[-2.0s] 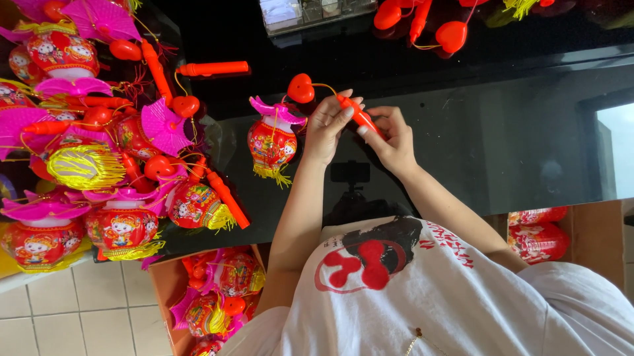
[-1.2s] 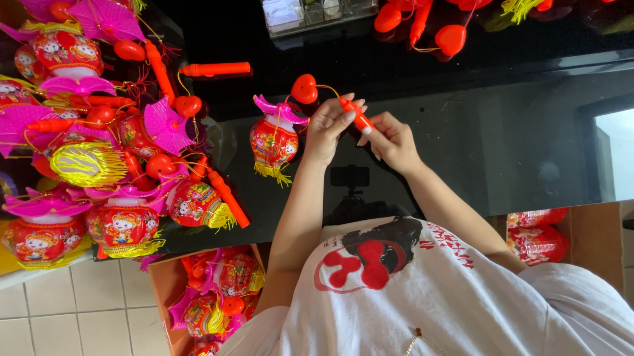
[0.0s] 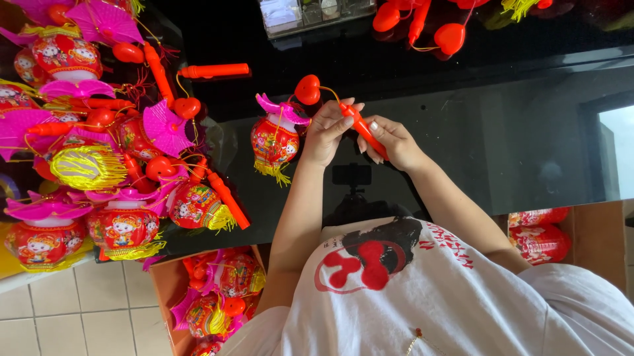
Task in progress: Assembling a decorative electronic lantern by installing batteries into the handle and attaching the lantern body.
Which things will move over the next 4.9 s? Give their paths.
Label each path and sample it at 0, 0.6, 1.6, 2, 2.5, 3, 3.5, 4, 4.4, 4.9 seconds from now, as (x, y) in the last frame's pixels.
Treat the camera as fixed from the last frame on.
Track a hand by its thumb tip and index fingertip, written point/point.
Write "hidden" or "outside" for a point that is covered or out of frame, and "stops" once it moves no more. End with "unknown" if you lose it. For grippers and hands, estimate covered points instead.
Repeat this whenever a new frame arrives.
red plastic handle tube: (368, 135) (373, 137) (363, 147) (367, 146) (365, 149) (363, 135) (368, 148) (365, 142) (367, 143) (363, 139)
left hand: (353, 119)/(351, 99) (355, 118)/(355, 97) (356, 116)/(351, 102) (360, 115)/(359, 100) (364, 120)/(354, 110) (363, 121)/(353, 113) (361, 119)/(366, 106) (357, 124)/(358, 109) stops
right hand: (371, 122)/(353, 127) (374, 124)/(357, 116) (357, 129)/(347, 132) (359, 128)/(350, 135) (360, 130)/(351, 147) (360, 131)/(352, 141) (365, 126)/(356, 140) (363, 126)/(359, 145) (364, 127)/(356, 140) (367, 129)/(355, 143)

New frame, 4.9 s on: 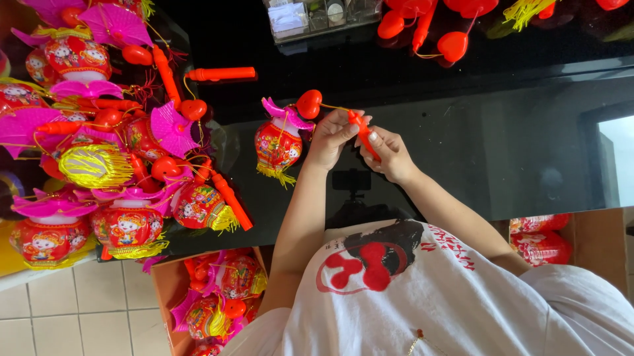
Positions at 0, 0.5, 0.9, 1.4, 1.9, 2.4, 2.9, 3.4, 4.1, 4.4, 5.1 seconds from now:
red lantern with pink roof and yellow tassel: (278, 142) (279, 143) (279, 143) (280, 143) (371, 107) (363, 135) (367, 142) (366, 141) (367, 145) (366, 146) (372, 145)
red plastic handle tube: (368, 142) (370, 145) (368, 145) (369, 143) (416, 93) (426, 108) (424, 107) (421, 100) (412, 95) (411, 97) (417, 94)
left hand: (360, 127)/(361, 114) (361, 128)/(362, 116) (359, 125)/(361, 112) (358, 125)/(363, 108) (367, 211)/(383, 179) (363, 175)/(333, 106) (351, 170)/(348, 119) (369, 176)/(358, 127) (331, 139)/(352, 121) (331, 136)/(351, 124) (343, 133)/(350, 136)
right hand: (372, 132)/(359, 146) (369, 131)/(363, 149) (367, 134)/(355, 141) (367, 130)/(357, 143) (418, 93)/(397, 75) (449, 98)/(413, 92) (450, 91)/(404, 94) (447, 73)/(409, 76) (430, 74)/(403, 78) (429, 68)/(403, 78) (435, 68)/(405, 70)

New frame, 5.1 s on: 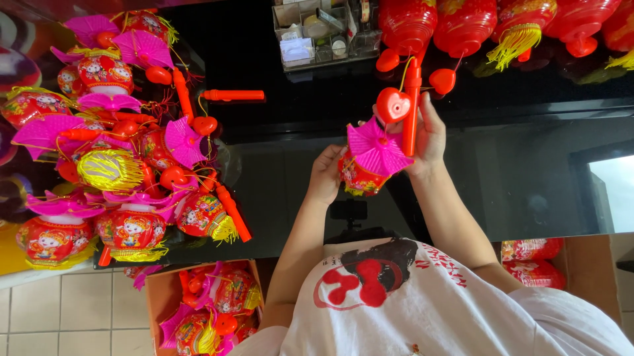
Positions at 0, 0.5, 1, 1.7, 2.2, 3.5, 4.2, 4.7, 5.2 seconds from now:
red lantern with pink roof and yellow tassel: (369, 161) (378, 142) (368, 144) (337, 149) (346, 151) (316, 147) (286, 159) stops
red plastic handle tube: (411, 116) (435, 99) (439, 98) (407, 137) (408, 158) (396, 156) (380, 142) stops
left hand: (343, 150)/(349, 154) (345, 161)/(336, 123) (363, 173)/(350, 118) (337, 163)/(301, 123) (351, 149)/(317, 123) (391, 138)/(389, 117) (354, 126)/(360, 120) stops
right hand: (426, 94)/(400, 94) (459, 71)/(427, 77) (462, 76)/(426, 61) (407, 164)/(405, 145) (408, 179)/(409, 161) (399, 140)/(388, 154) (386, 149)/(386, 141) (399, 143)/(391, 154) (391, 148)/(388, 148)

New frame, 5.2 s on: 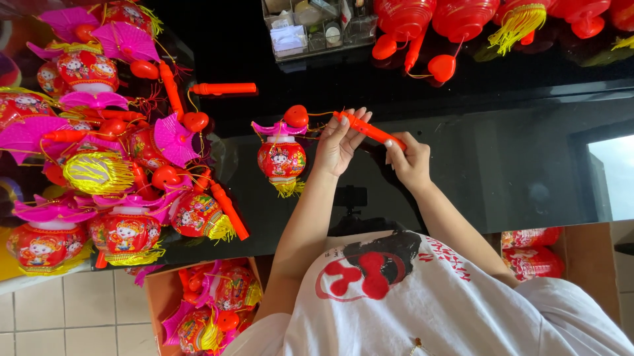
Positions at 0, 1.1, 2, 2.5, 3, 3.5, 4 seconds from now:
red plastic handle tube: (378, 135) (349, 143) (399, 97) (403, 106) (407, 114) (410, 121) (374, 131)
blue and white battery: hidden hidden (354, 139) (355, 136) (371, 100) (364, 110) (364, 110)
blue and white battery: hidden (337, 130) (345, 146) (350, 137) (373, 105) (354, 134) (354, 134)
left hand: (346, 118)/(353, 110) (325, 111)/(338, 107) (347, 117)/(364, 117) (338, 120)/(354, 111) (337, 116)/(344, 106) (342, 117)/(346, 108) (332, 113)/(337, 105)
right hand: (389, 141)/(386, 140) (360, 161)/(359, 158) (407, 76)/(406, 53) (350, 147)/(349, 124) (369, 109)/(373, 93) (410, 95)/(397, 92) (375, 143)/(382, 130)

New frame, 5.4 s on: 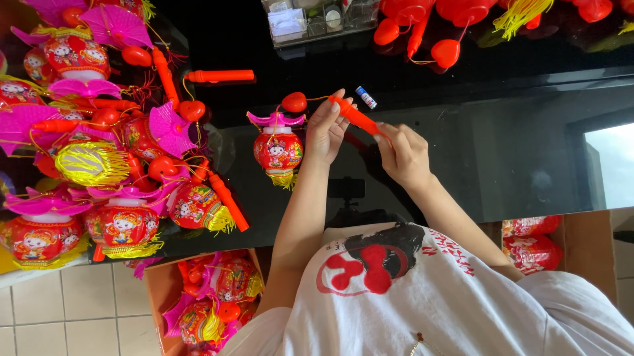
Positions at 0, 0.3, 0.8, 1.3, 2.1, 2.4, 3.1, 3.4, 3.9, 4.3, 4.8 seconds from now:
red lantern with pink roof and yellow tassel: (278, 148) (278, 148) (278, 148) (278, 148) (278, 148) (278, 150) (343, 144) (333, 152) (299, 151) (149, 219) (137, 270)
red plastic handle tube: (363, 122) (373, 130) (376, 129) (377, 128) (377, 128) (373, 127) (383, 132) (408, 113) (338, 107) (167, 176) (151, 251)
left hand: (338, 104)/(341, 91) (346, 107)/(348, 91) (348, 108)/(348, 91) (347, 109)/(348, 92) (354, 113)/(354, 95) (346, 115)/(347, 95) (279, 197)/(250, 144) (360, 201)/(309, 130) (305, 168)/(286, 144) (141, 239)/(148, 225) (121, 297)/(154, 297)
right hand: (378, 134)/(378, 123) (368, 140)/(382, 126) (367, 138)/(381, 120) (374, 129)/(378, 127) (367, 130)/(374, 124) (365, 129)/(368, 124) (400, 140)/(385, 126) (439, 106)/(401, 102) (346, 135)/(336, 125) (185, 190)/(162, 168) (181, 285)/(161, 271)

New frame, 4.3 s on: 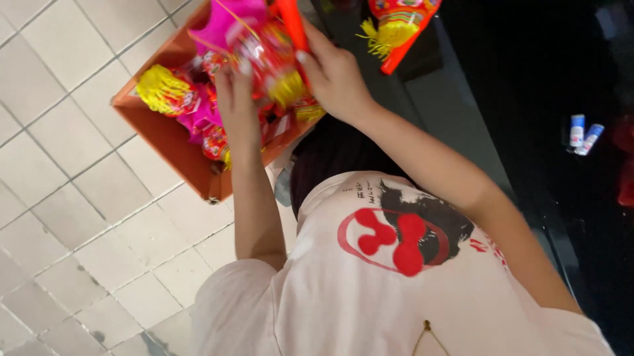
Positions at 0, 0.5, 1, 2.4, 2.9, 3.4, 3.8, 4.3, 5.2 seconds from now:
red lantern with pink roof and yellow tassel: (260, 54) (187, 99) (219, 148) stops
red plastic handle tube: (294, 30) (220, 90) (243, 132) stops
red lantern with pink roof and handle: hidden hidden hidden hidden (532, 136) (506, 141) (475, 104) (462, 102) (520, 119)
left hand: (243, 67)/(244, 62) (161, 111)/(178, 135) (352, 84)/(347, 70) (463, 74)/(443, 19) (542, 104)/(559, 90) (495, 175)/(516, 119) (489, 139)/(484, 81) (485, 135)/(471, 79) (478, 133)/(469, 130)
right hand: (301, 56)/(298, 18) (225, 141)/(214, 115) (367, 16)/(362, 13) unknown

